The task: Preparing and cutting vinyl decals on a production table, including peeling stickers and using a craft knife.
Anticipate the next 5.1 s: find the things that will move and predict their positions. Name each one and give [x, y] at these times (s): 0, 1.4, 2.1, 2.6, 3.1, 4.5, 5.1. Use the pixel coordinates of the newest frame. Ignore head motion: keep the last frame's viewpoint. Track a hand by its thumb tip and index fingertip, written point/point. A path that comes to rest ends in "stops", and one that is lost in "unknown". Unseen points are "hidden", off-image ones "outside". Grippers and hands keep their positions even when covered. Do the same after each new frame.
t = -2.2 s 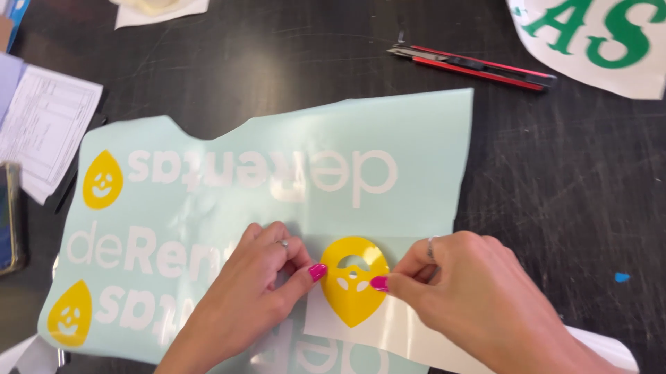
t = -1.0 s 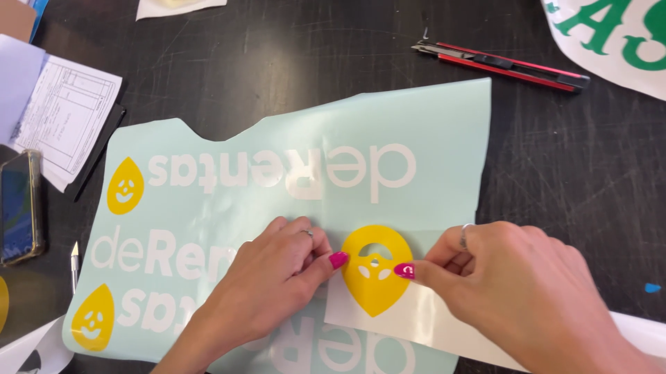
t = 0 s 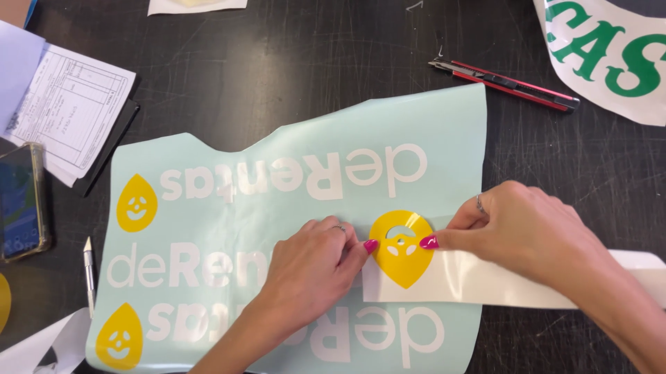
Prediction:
yellow smiley pin decal: [402, 246] [386, 256] [393, 264] [402, 265] [354, 343] stops
white backing paper strip: [510, 278] [506, 277] [516, 275] [507, 278] [487, 287] [481, 313] outside
left hand: [362, 241]/[349, 266] [321, 222]/[347, 220] [375, 281]/[423, 225] [382, 280]/[432, 239] [371, 250]/[422, 226] [372, 251]/[422, 228] [375, 271]/[425, 240]
right hand: [426, 242]/[449, 249] [413, 248]/[448, 246] [426, 249]/[455, 241] [425, 259]/[462, 237] outside outside/[406, 351] outside/[635, 371]

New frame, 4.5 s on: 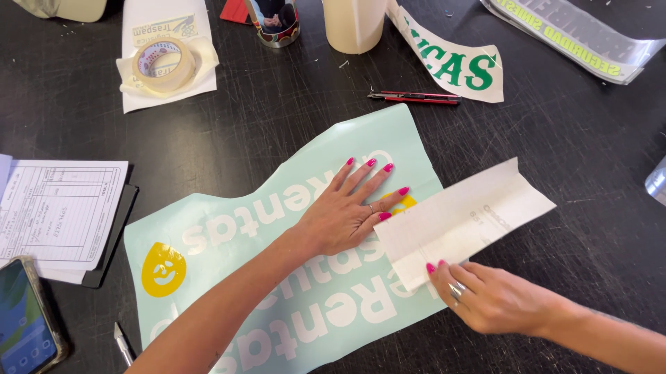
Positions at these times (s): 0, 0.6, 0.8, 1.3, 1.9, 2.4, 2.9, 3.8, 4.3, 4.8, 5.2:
white backing paper strip: [463, 220] [594, 192] [598, 157] [596, 173] stops
left hand: [384, 216]/[408, 191] [393, 223]/[414, 195] [398, 233]/[416, 197] [385, 270]/[406, 236] [367, 282]/[356, 244] [407, 297]/[380, 241] [404, 292]/[373, 237] stops
right hand: [449, 292]/[431, 273] [594, 234]/[549, 223] [564, 182]/[537, 163] [620, 66]/outside [491, 268]/[463, 225] [414, 272]/[395, 237] [428, 304]/[396, 273] [398, 275]/[376, 238] [439, 317]/[416, 266] [402, 274]/[392, 229] [408, 310]/[391, 271]

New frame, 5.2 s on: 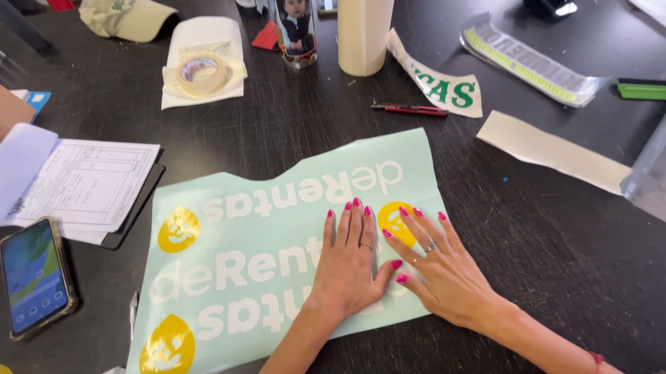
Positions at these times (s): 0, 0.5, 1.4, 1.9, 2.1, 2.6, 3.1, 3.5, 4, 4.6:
mint deRentas vinyl sheet: [293, 251] [293, 251] [293, 251] [293, 251] [293, 251] [293, 251] [293, 251] [326, 247] [340, 248] [338, 242]
yellow smiley pin decal: [398, 223] [398, 223] [398, 223] [398, 223] [398, 223] [398, 223] [398, 223] [406, 218] [426, 225] [433, 217]
left hand: [397, 262]/[371, 212] [398, 262]/[371, 211] [395, 261]/[371, 216] [396, 260]/[371, 211] [396, 260]/[372, 212] [397, 261]/[372, 208] [318, 206]/[271, 164] [182, 245]/[151, 234] [229, 231]/[209, 204] [210, 225]/[169, 218]
right hand: [400, 275]/[385, 235] [411, 254]/[404, 209] [387, 246]/[395, 200] [399, 287]/[402, 226] [400, 280]/[399, 230] [395, 223]/[411, 183] [448, 201]/[438, 202] [456, 201]/[457, 175] [432, 232]/[451, 192] [464, 193]/[484, 170]

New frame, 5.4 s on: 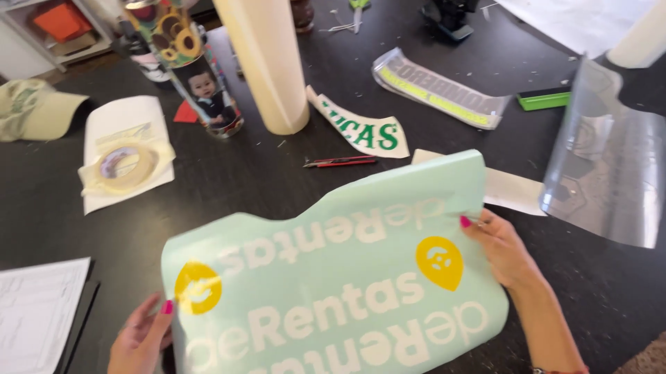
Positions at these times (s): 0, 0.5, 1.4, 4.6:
mint deRentas vinyl sheet: [333, 296] [245, 281] outside [32, 329]
yellow smiley pin decal: [439, 262] [349, 208] [113, 293] [110, 325]
green LUCAS decal: [359, 130] [359, 130] [183, 182] outside
left hand: [171, 308]/[159, 297] [90, 341]/[83, 331] outside [276, 348]/[293, 338]
right hand: [459, 225]/[452, 213] [419, 235]/[405, 214] [158, 243]/[135, 204] [381, 340]/[369, 343]

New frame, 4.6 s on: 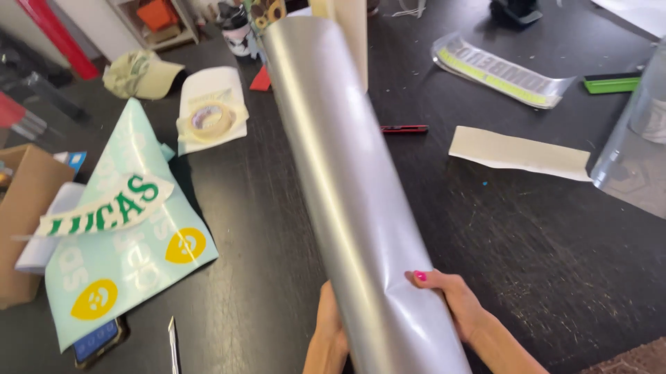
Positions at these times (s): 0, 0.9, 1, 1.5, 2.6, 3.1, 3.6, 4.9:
large silver vinyl sheet: [359, 208] [391, 283] [426, 291] [397, 281] [373, 264] stops
red utility knife: [402, 129] [402, 129] [402, 129] [402, 129] [393, 125] [404, 280] [422, 272] [534, 147]
silver craft knife: [174, 347] [174, 347] [174, 347] [174, 347] [174, 347] [174, 347] [174, 347] [237, 269]
left hand: [322, 269]/[336, 266] [152, 322]/[232, 291] [216, 331]/[225, 307] [397, 212]/[355, 172] [392, 230]/[353, 198] [344, 241]/[323, 206] outside [235, 294]/[241, 288]
right hand: [415, 278]/[403, 283] [529, 270]/[531, 270] [547, 273]/[557, 260] [494, 283]/[522, 218] [397, 133]/[407, 125] [408, 270]/[383, 239] [399, 239]/[392, 241] [548, 161]/[544, 152]

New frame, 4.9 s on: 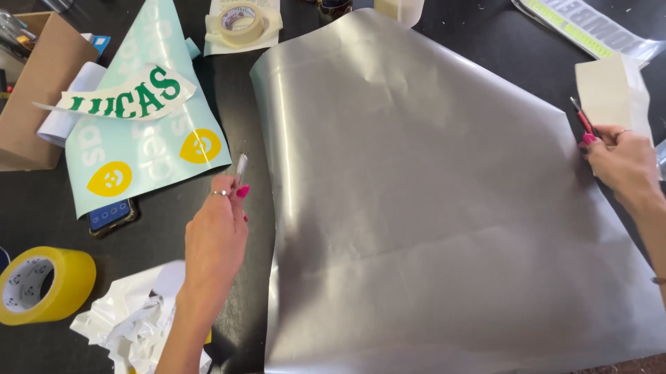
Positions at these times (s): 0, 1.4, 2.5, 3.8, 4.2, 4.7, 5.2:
large silver vinyl sheet: [437, 213] [408, 216] [413, 206] [432, 200] [427, 196] stops
red utility knife: [584, 122] hidden [615, 127] stops
silver craft knife: [239, 177] hidden [548, 117] [470, 124] [474, 120] [443, 123] [455, 124]
left hand: [234, 200]/[241, 197] [271, 325]/[265, 289] [406, 244]/[375, 187] [440, 186]/[424, 139] [378, 155]/[334, 131] [369, 153]/[339, 136] [374, 160]/[348, 132]

